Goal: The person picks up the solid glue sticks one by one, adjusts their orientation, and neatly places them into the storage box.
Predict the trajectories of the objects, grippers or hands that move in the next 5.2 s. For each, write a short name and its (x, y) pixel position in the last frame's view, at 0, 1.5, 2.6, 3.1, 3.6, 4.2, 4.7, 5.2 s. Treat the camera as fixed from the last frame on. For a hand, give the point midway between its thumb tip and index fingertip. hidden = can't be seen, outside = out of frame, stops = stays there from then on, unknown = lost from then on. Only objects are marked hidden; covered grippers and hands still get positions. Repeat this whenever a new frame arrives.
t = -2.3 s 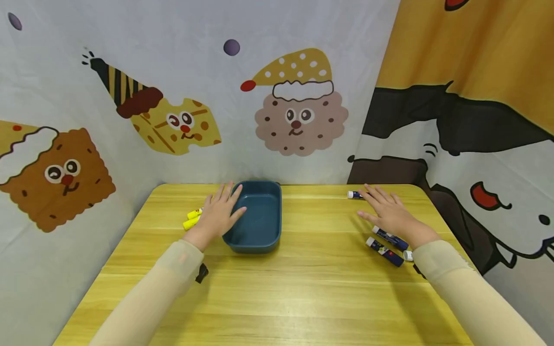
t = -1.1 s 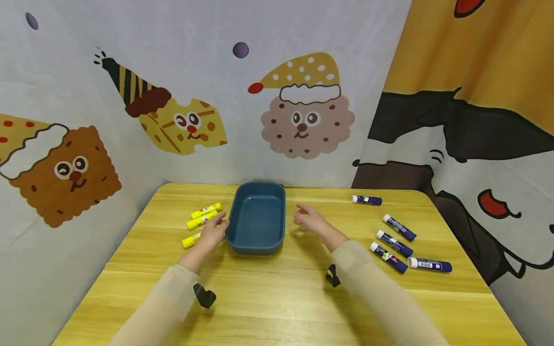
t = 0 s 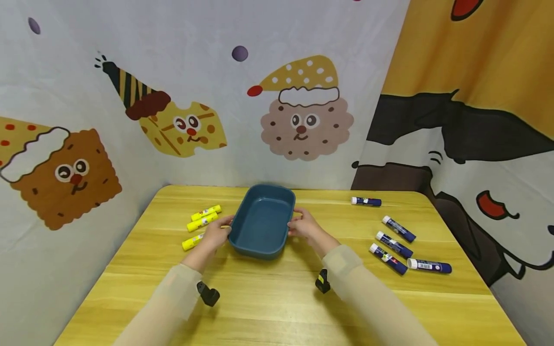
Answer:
dark teal storage box: (263, 221) (269, 224) (295, 230) (300, 232) stops
blue glue stick with white end: (399, 229) (399, 229) (399, 229) (399, 229) (399, 229) (399, 229) (399, 229) (389, 216)
left hand: (232, 223) (235, 236) (256, 214) (259, 222) stops
right hand: (292, 218) (304, 194) (340, 234) (348, 228) (345, 226) (388, 213) (395, 223) (387, 213)

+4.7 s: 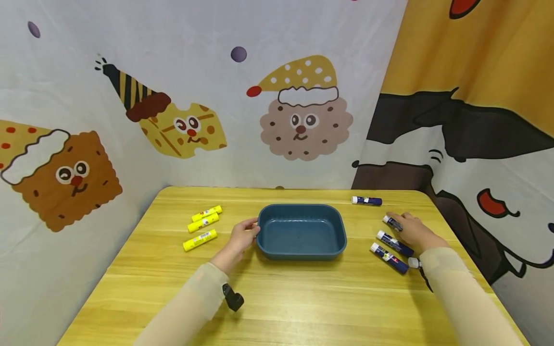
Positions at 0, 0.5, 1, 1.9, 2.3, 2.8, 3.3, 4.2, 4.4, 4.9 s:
blue glue stick with white end: (399, 228) (389, 215) (351, 210) (276, 234) (271, 235) stops
right hand: (395, 223) (387, 212) (351, 203) (275, 229) (269, 230) (266, 231) (269, 229) (322, 217) (346, 217) (388, 232)

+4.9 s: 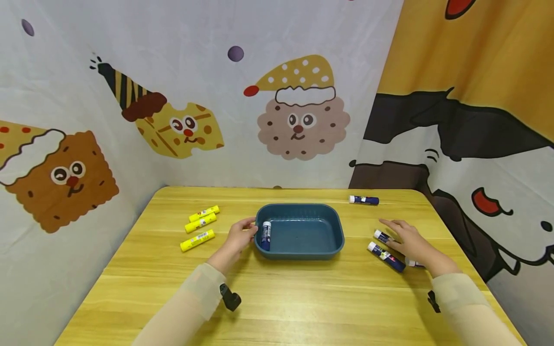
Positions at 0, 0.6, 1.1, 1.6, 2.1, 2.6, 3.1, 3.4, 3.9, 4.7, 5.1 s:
blue glue stick with white end: (391, 242) (391, 241) (384, 226) (366, 222) (335, 221) (308, 225) (286, 234) (279, 235) (274, 236) stops
right hand: (385, 231) (386, 238) (380, 224) (365, 214) (335, 213) (306, 218) (284, 228) (277, 231) (273, 232) (271, 231) (279, 223)

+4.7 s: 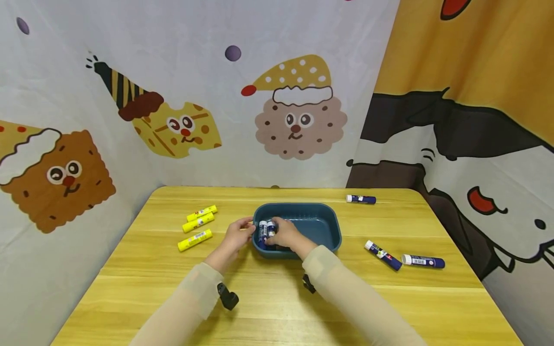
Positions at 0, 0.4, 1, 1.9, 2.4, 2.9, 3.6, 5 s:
blue glue stick with colorful label: (383, 255) (383, 255) (383, 255) (383, 255) (380, 253) (375, 243) (352, 224) (289, 232)
right hand: (269, 230) (277, 222) (321, 219) (371, 244) (374, 249) (368, 236) (351, 214) (286, 225)

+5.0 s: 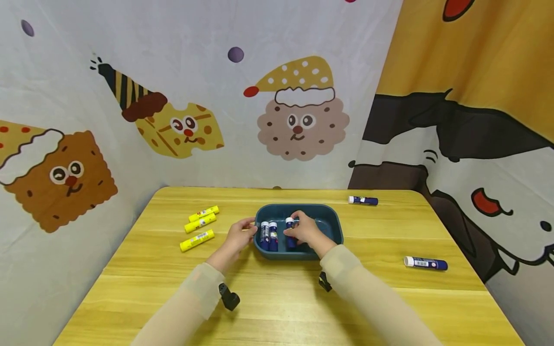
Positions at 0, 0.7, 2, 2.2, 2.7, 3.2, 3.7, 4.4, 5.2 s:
blue glue stick with barcode label: (426, 263) (426, 263) (426, 263) (426, 263) (425, 264) (425, 264) (424, 263) (412, 249) (377, 232)
right hand: (288, 226) (282, 230) (316, 216) (339, 222) (398, 243) (425, 269) (419, 265) (409, 250) (375, 218)

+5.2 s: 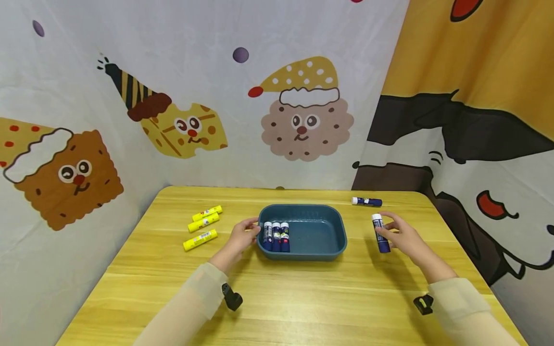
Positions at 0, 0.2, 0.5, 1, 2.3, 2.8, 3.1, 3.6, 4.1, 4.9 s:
blue glue stick with barcode label: (381, 234) (368, 228) (342, 223) (311, 228) (293, 237) stops
right hand: (379, 220) (367, 215) (342, 211) (310, 218) (292, 229) (310, 206) (336, 195) (358, 199) (363, 203) (360, 204)

